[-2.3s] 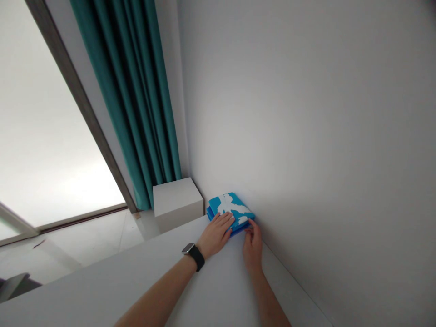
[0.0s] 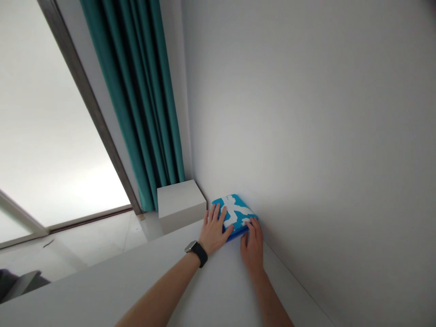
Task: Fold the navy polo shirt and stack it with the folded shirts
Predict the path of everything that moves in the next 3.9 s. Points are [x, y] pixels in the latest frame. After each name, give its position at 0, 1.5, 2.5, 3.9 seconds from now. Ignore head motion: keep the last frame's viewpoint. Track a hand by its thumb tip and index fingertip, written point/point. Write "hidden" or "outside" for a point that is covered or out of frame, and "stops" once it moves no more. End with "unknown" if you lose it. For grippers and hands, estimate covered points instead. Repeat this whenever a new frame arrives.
folded light blue shirt with white print: [234, 213] [201, 274] stops
left hand: [233, 226]/[227, 208] outside outside unknown
right hand: [247, 234]/[245, 222] [156, 305]/[145, 287] outside unknown

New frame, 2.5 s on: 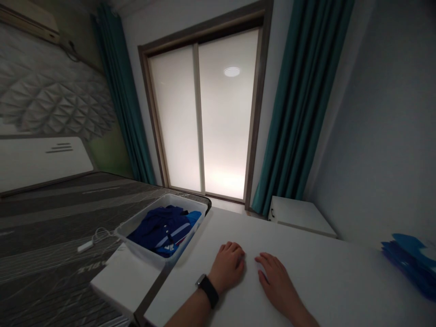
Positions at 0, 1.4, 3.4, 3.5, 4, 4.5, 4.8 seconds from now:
navy polo shirt: [162, 228] [162, 228] [179, 205] [187, 202] [247, 231] [248, 254] [246, 254]
left hand: [242, 261]/[245, 258] [168, 265]/[176, 262] [174, 193]/[178, 192] [182, 190]/[185, 189] [257, 202]/[260, 197] [248, 236]/[252, 238] [241, 231]/[249, 229]
right hand: [262, 270]/[255, 260] [207, 278]/[193, 263] [191, 191]/[190, 190] [203, 189]/[203, 189] [274, 204]/[272, 202] [270, 253]/[266, 243] [265, 273]/[264, 239]

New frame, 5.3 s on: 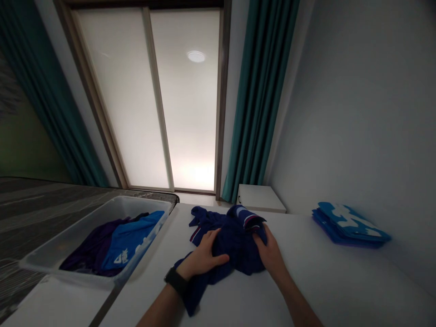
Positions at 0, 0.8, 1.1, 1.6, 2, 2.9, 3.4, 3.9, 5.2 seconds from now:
navy polo shirt: [228, 243] [229, 238] [220, 247] [215, 243] [216, 231] [240, 192] [232, 239] [233, 251] [236, 270]
left hand: [227, 258]/[224, 230] [188, 223]/[187, 215] [205, 233]/[208, 222] [201, 237]/[207, 228] [198, 217]/[205, 212] [199, 189]/[207, 173] [186, 245]/[199, 245] [191, 263]/[201, 252] [225, 263]/[225, 244]
right hand: [255, 232]/[255, 220] [271, 230]/[277, 215] [241, 250]/[234, 236] [248, 245]/[247, 224] [257, 232]/[252, 229] [279, 188]/[274, 187] [275, 267]/[266, 263] [286, 294]/[270, 292] [249, 279]/[247, 254]

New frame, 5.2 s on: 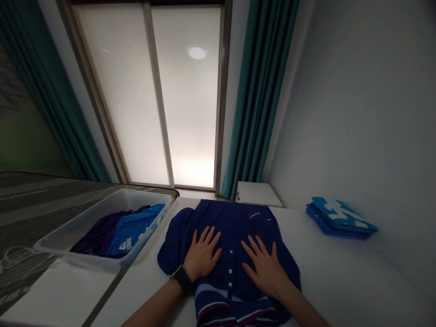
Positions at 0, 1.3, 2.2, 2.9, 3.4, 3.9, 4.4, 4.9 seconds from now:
left hand: [221, 250]/[221, 233] [219, 232]/[225, 226] [219, 232]/[225, 225] [201, 223]/[198, 214] [206, 239]/[205, 230] [206, 203]/[202, 203] [200, 196]/[200, 193] [198, 215]/[199, 210]
right hand: [243, 263]/[241, 242] [250, 263]/[250, 246] [246, 234]/[244, 225] [254, 237]/[255, 225] [254, 249]/[256, 234] stops

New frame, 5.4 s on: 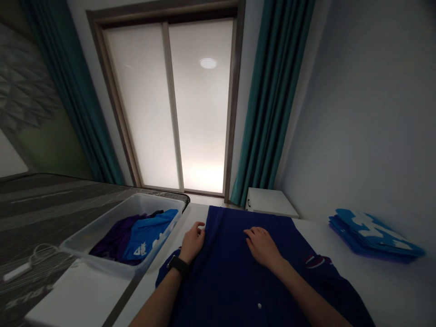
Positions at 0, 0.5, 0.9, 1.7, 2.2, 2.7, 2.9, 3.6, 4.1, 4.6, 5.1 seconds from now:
navy polo shirt: [249, 272] [244, 264] [246, 264] [243, 265] [245, 267] stops
left hand: [203, 229]/[205, 226] [207, 229]/[207, 224] [206, 231]/[207, 229] [192, 231]/[198, 225] [198, 221]/[200, 220] [217, 208]/[214, 207] [219, 203]/[216, 203] [202, 205]/[205, 203] [236, 224]/[235, 214] [219, 217]/[215, 209] [214, 219]/[209, 211]
right hand: [249, 238]/[244, 232] [213, 215]/[206, 214] [221, 204]/[220, 201] [234, 224]/[237, 215] [239, 229]/[240, 219] unknown

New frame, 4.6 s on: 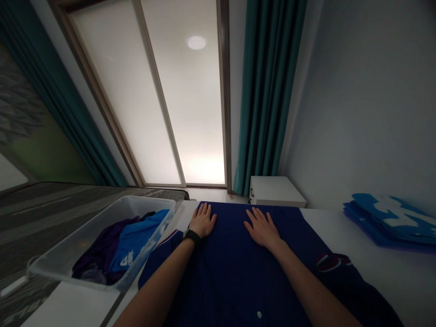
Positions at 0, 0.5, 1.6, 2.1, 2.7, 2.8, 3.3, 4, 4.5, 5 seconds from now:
left hand: [215, 215]/[211, 206] [209, 217]/[204, 208] [247, 227]/[244, 215] [246, 226]/[243, 213] [277, 215]/[282, 207] [286, 218]/[291, 210] [296, 227]/[287, 212] [282, 221]/[280, 211] [285, 223]/[284, 214] [285, 223]/[281, 214]
right hand: [245, 222]/[248, 211] [259, 221]/[263, 211] [282, 226]/[285, 216] [304, 232]/[309, 223] [297, 232]/[290, 222] [298, 233]/[291, 223] [309, 234]/[305, 222] [295, 212]/[297, 214] [300, 203]/[296, 198] [318, 214]/[307, 209]

